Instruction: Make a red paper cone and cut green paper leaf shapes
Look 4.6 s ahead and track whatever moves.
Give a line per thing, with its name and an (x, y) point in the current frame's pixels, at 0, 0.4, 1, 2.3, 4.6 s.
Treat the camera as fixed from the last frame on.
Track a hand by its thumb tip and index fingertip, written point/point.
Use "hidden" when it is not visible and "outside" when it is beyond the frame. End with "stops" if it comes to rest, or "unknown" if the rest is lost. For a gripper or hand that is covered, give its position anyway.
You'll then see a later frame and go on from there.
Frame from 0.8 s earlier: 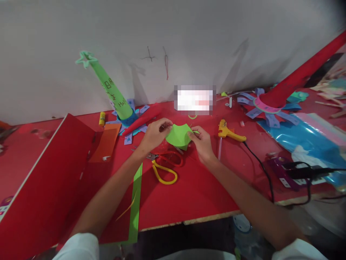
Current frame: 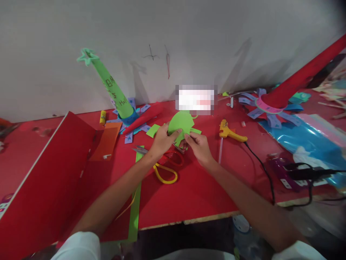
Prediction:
rounded green paper cutout: (181, 124) (174, 115) (158, 103) (153, 100) (157, 105)
scissors with yellow and red handles: (161, 164) (161, 164) (159, 160) (177, 149) (180, 148)
left hand: (184, 128)/(178, 130) (174, 118)/(164, 119) (159, 107)/(148, 109) (153, 107)/(144, 107) (161, 112)/(152, 121)
right hand: (183, 134)/(187, 144) (165, 164)/(166, 152) (165, 167)/(165, 161) (176, 156)/(173, 159) (178, 157)/(180, 160)

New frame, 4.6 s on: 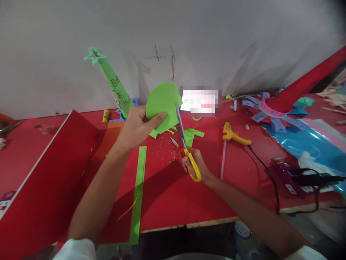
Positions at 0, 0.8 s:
rounded green paper cutout: (164, 105) (171, 114)
left hand: (168, 113)/(158, 121) (175, 121)/(163, 131)

